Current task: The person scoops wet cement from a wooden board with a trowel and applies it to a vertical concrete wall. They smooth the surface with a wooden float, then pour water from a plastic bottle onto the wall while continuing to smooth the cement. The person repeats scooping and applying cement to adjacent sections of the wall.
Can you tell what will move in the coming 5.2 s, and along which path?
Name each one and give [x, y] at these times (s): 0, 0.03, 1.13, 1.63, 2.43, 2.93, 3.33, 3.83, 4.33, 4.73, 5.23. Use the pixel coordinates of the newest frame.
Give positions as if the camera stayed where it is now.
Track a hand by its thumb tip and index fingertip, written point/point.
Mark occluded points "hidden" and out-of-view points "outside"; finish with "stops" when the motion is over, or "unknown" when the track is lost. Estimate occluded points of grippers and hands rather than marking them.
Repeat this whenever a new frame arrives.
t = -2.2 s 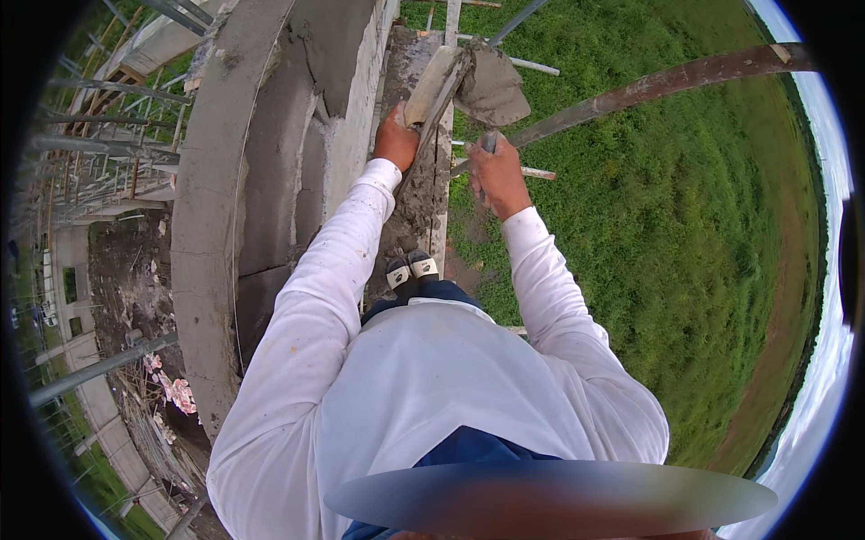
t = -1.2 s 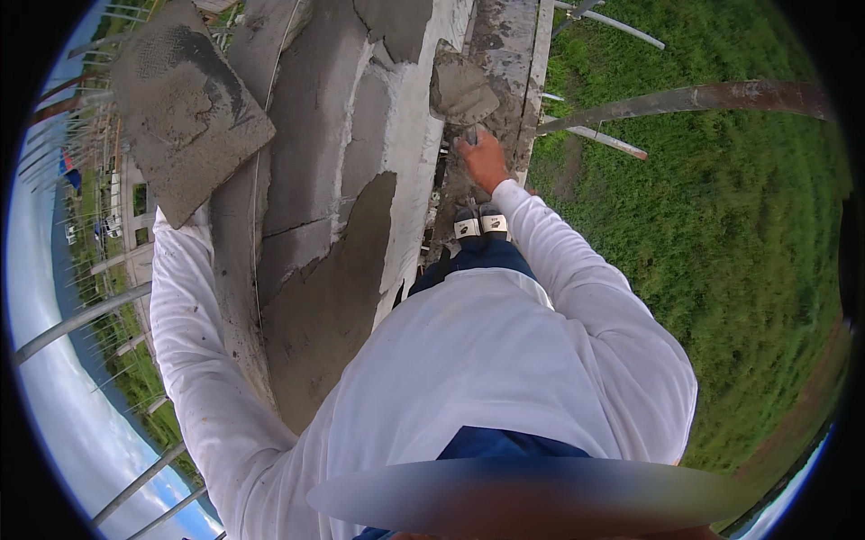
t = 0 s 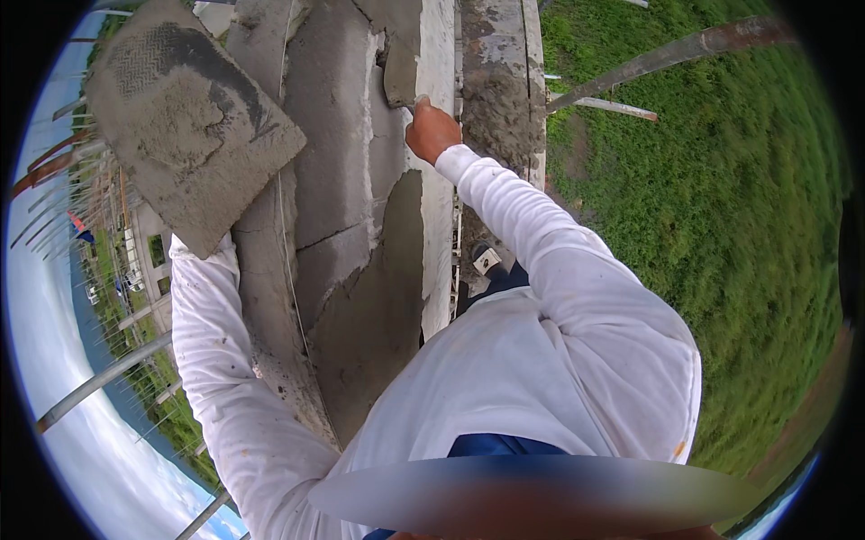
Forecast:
pointed metal trowel: [400, 78] [399, 79] [425, 96] [528, 168] [508, 181] [511, 164] [529, 130] [588, 59] [558, 49] [558, 7] [430, 68]
rectangular wooden float: [192, 124] [193, 125] [248, 15] [482, 137] [481, 258] [472, 214] [493, 127] [496, 67] [506, 34] outside [175, 120]
left hand: [209, 125]/[210, 122] [209, 124]/[210, 121] outside [469, 138]/[480, 140] [470, 255]/[479, 260] [467, 215]/[478, 215] [497, 140]/[511, 135] [490, 81]/[506, 73] [492, 63]/[483, 44] outside [176, 132]/[174, 118]
right hand: [420, 122]/[425, 113] [419, 123]/[423, 114] [434, 135]/[440, 134] [530, 192]/[539, 190] [513, 185]/[519, 185] [516, 172]/[523, 171] [532, 166]/[542, 153] [597, 126]/[606, 110] [553, 113]/[560, 106] [546, 77]/[557, 81] [442, 113]/[447, 107]

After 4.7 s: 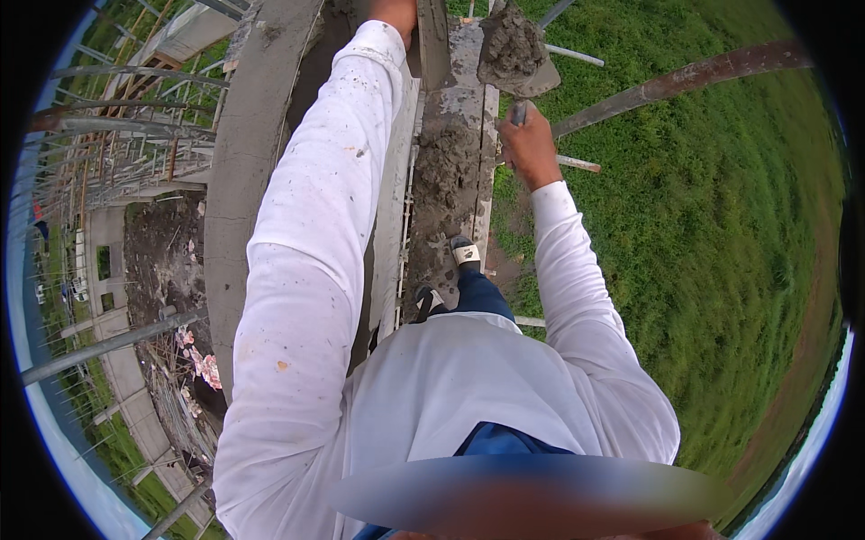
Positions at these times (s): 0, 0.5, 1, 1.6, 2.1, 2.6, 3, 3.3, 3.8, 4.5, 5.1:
pointed metal trowel: [518, 62] [398, 108] [367, 93] [342, 44] [318, 101] [372, 134] [351, 79] [320, 76] [358, 165] [473, 197] [496, 165]
rectangular wooden float: [432, 38] [171, 108] [184, 148] [193, 132] [192, 131] [177, 149] [181, 146] [187, 143] [188, 89] [447, 166] [429, 227]
left hand: [408, 16]/[405, 7] [169, 119]/[169, 106] [186, 187]/[185, 175] [196, 168]/[195, 157] [193, 165]/[193, 154] [187, 180]/[187, 169] [188, 180]/[188, 170] [189, 171]/[189, 162] [188, 115]/[190, 105] [434, 152]/[440, 154] [422, 225]/[428, 225]
right hand: [499, 122]/[508, 125] [403, 151]/[408, 146] [393, 135]/[398, 127] [365, 86]/[371, 74] [349, 166]/[361, 141] [376, 173]/[384, 172] [354, 131]/[365, 121] [334, 135]/[350, 116] [382, 210]/[390, 195] [471, 214]/[474, 216] [503, 188]/[506, 187]

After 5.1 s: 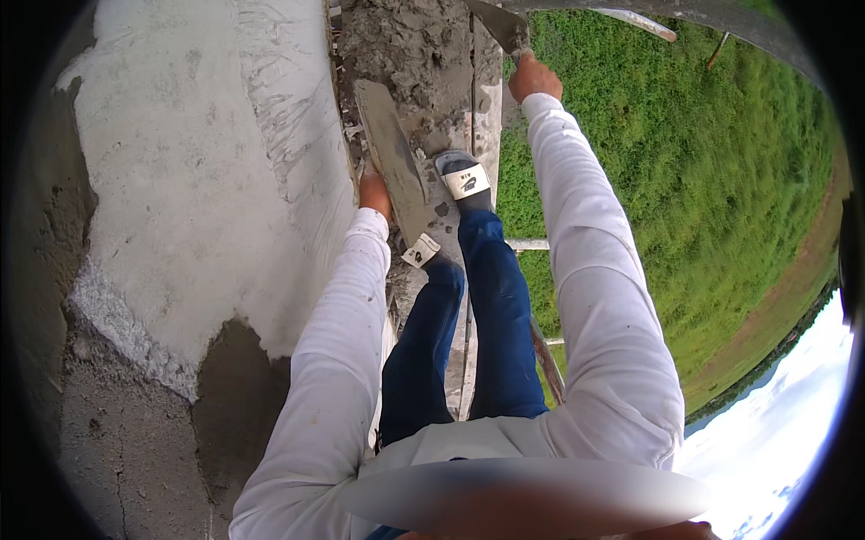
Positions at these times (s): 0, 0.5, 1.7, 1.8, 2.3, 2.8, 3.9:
pointed metal trowel: [503, 27] [438, 87] hidden hidden [802, 427] hidden [190, 190]
rectangular wooden float: [392, 159] [409, 118] outside outside outside hidden hidden
left hand: [378, 160]/[389, 153] [406, 123]/[400, 117] outside outside outside unknown
right hand: [520, 70]/[525, 66] [445, 114]/[452, 107] [673, 504]/[704, 479] [715, 480]/[751, 445] [638, 479]/[676, 436] unknown

